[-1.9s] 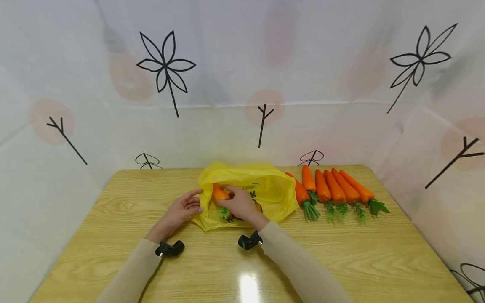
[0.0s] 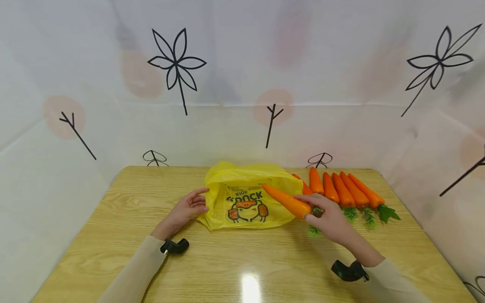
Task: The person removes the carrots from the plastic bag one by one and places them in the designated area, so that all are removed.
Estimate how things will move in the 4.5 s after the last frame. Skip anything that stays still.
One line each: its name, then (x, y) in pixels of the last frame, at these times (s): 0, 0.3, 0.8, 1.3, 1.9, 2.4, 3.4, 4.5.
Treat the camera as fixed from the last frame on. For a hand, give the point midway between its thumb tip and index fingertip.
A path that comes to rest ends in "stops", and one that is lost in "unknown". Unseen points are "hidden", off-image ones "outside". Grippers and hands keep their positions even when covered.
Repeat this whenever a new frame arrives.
orange carrot with green leaves: (289, 203) (311, 203) (344, 197) (369, 188) (384, 186) (383, 189) stops
left hand: (214, 200) (215, 200) (215, 200) (214, 199) (215, 199) (215, 199) (212, 198) (201, 193)
right hand: (307, 207) (329, 207) (362, 202) (386, 192) (401, 187) (398, 191) (398, 198) (399, 192)

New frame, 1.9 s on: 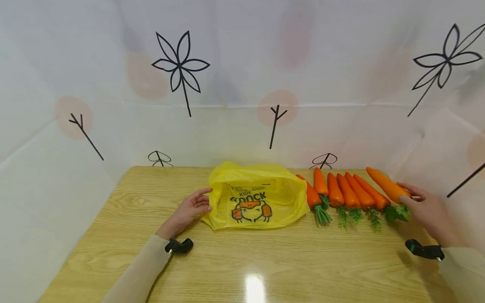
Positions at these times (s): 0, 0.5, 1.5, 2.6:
left hand: (219, 199) (218, 199) (216, 198) (205, 194)
right hand: (407, 188) (404, 192) (404, 199) (405, 193)

